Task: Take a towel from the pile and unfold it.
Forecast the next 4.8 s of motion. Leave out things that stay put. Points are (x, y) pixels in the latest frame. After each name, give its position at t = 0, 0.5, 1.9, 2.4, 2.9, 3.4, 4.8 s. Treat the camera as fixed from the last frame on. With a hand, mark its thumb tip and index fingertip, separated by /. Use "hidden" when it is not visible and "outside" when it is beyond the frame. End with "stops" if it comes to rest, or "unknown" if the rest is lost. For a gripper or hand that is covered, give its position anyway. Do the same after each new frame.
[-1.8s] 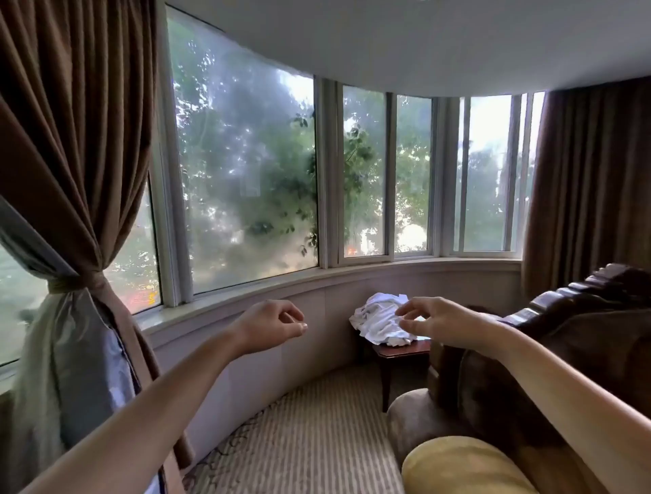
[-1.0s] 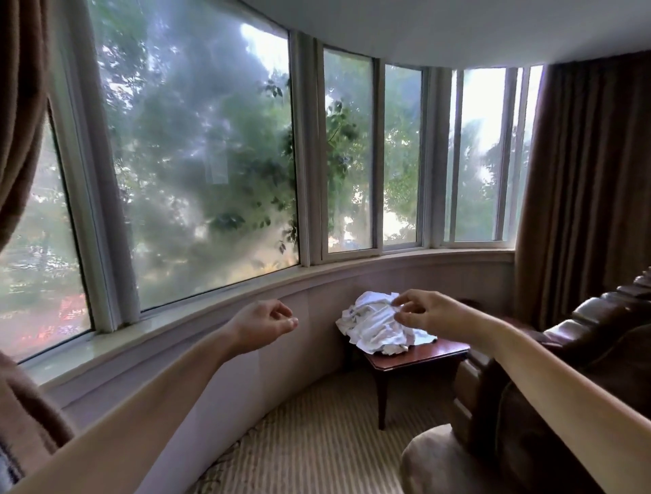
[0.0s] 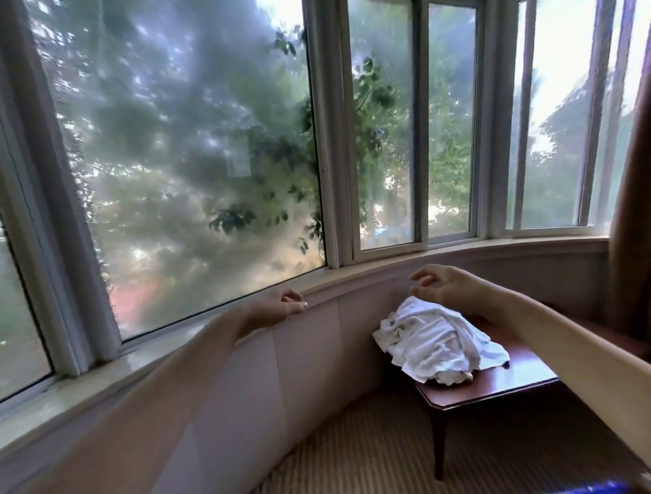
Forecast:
left hand: (306, 302)/(304, 300) (305, 242)/(308, 242) (389, 223)/(390, 224) (434, 236)/(436, 237) (436, 272)/(437, 272) (425, 292)/(426, 289) (432, 299)/(427, 305)
right hand: (407, 290)/(406, 281) (378, 251)/(379, 244) (420, 232)/(421, 231) (457, 239)/(461, 238) (474, 270)/(478, 270) (464, 287)/(464, 289) (457, 306)/(456, 307)

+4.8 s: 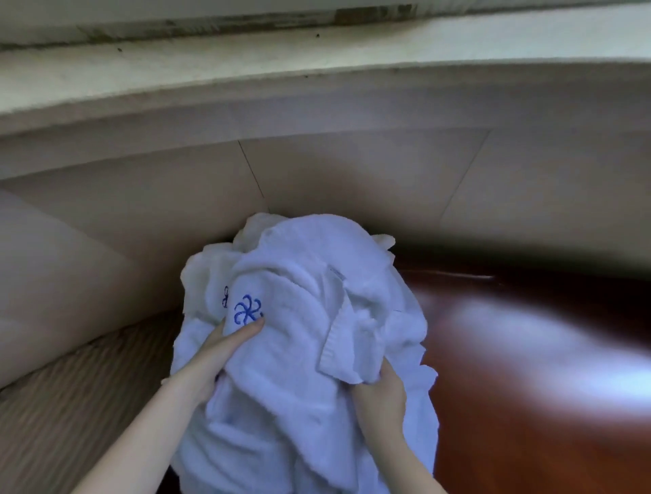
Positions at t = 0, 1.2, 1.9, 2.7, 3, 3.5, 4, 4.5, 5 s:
bundle of white towels with blue flower logo: (305, 356) (513, 417) outside stops
bundle of white towels with red logo: hidden (303, 325) (303, 325) (302, 329) (342, 348) outside (576, 421) outside outside
small bunch of white towels with red and blue logos: hidden hidden hidden (235, 297) (235, 297) (235, 297) (235, 297) (235, 297) (292, 329)
left hand: (263, 317)/(254, 313) (514, 394)/(489, 371) (259, 310)/(214, 299) (291, 318)/(288, 313) (331, 345)/(330, 337) outside (590, 412)/(516, 389) (315, 339)/(302, 342) (283, 315)/(262, 285)
right hand: (350, 370)/(353, 361) outside (345, 309)/(384, 283) (335, 317)/(345, 313) (376, 328)/(390, 321) outside outside (446, 324)/(455, 291) (297, 335)/(334, 319)

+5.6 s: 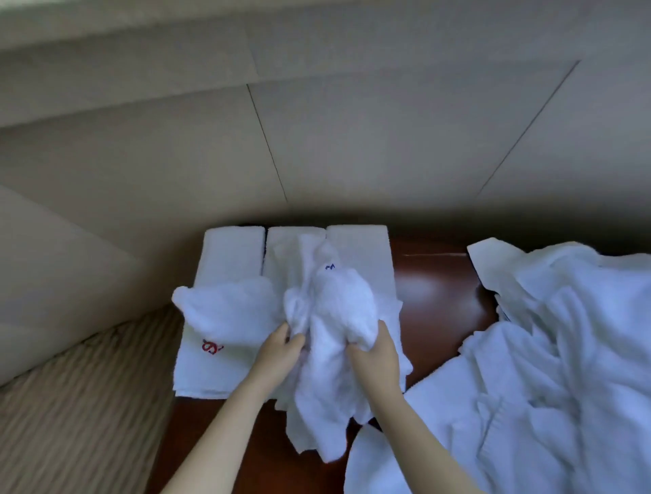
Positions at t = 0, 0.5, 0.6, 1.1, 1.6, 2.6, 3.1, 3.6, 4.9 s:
bundle of white towels with blue flower logo: (498, 418) (498, 418) (498, 418) (498, 418) (498, 418) (626, 486) (601, 437) outside outside
small bunch of white towels with red and blue logos: (320, 331) outside outside outside outside stops
left hand: (299, 332)/(310, 330) outside outside outside (611, 442)/(591, 370) (479, 331)/(461, 305) (462, 331)/(448, 299) (444, 412)/(440, 380) outside
right hand: (352, 338)/(356, 324) outside outside outside outside (485, 474)/(495, 395) (477, 387)/(499, 345) (519, 445)/(531, 416) outside

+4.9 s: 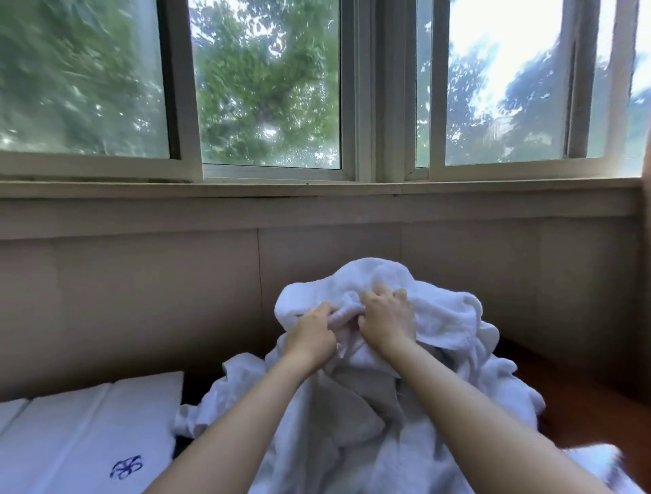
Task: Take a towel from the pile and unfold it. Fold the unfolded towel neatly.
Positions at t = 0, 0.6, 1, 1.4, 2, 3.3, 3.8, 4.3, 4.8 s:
white towel with red flower logo: (356, 311) (333, 338) outside outside outside outside outside outside outside
left hand: (322, 330)/(338, 312) (268, 347)/(260, 320) outside unknown
right hand: (368, 309)/(361, 296) (423, 333)/(408, 312) outside outside (247, 359)/(233, 363) outside outside outside outside

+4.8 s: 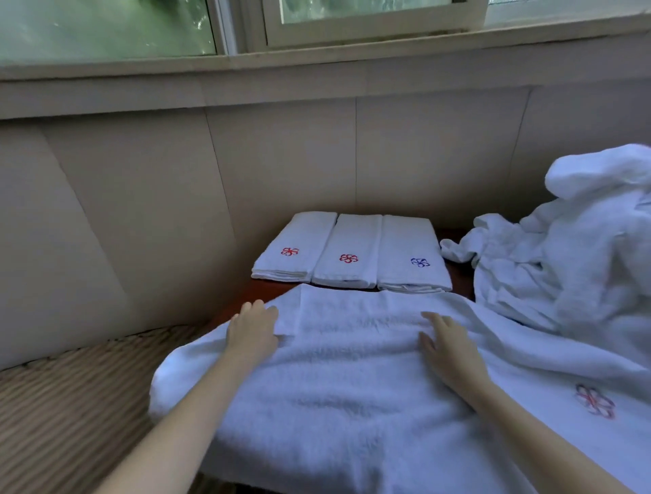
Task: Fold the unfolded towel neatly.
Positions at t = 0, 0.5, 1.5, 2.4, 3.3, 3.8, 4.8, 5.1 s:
white towel with red flower logo: (371, 387) (373, 369) (385, 403) (387, 400) (405, 403) (431, 408) (361, 337) (375, 340)
left hand: (271, 329)/(272, 315) (252, 260)/(244, 272) (193, 350)/(201, 347) (335, 332)/(326, 316) (333, 364)/(333, 333) (252, 405)/(266, 400) (230, 281)/(228, 288) (240, 287)/(237, 273)
right hand: (422, 331)/(424, 310) (519, 297)/(515, 294) (552, 329)/(545, 349) outside (518, 372)/(514, 347) (330, 469)/(325, 414) (430, 308)/(429, 307) (431, 309)/(430, 304)

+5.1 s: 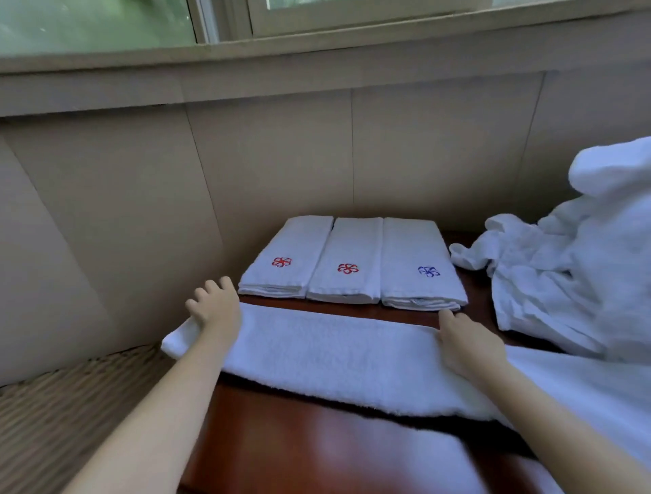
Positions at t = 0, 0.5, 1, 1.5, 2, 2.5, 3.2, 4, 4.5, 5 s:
white towel with red flower logo: (381, 367) (402, 379) (441, 412) (479, 425) (478, 423) (514, 437) (599, 457) (584, 463) (621, 488) (564, 364)
left hand: (224, 307)/(221, 290) (385, 349)/(371, 323) (423, 383)/(407, 347) (264, 359)/(236, 359) (296, 300)/(272, 264) (498, 450)/(511, 420) (442, 376)/(397, 349) (531, 419)/(514, 371) (456, 371)/(435, 373) (510, 321)/(478, 317)
right hand: (446, 328)/(444, 323) (635, 425)/(610, 411) outside (405, 391)/(411, 354) (423, 362)/(416, 350) (531, 401)/(523, 396) outside (586, 440)/(578, 394) (505, 468)/(512, 388) (632, 267)/(600, 268)

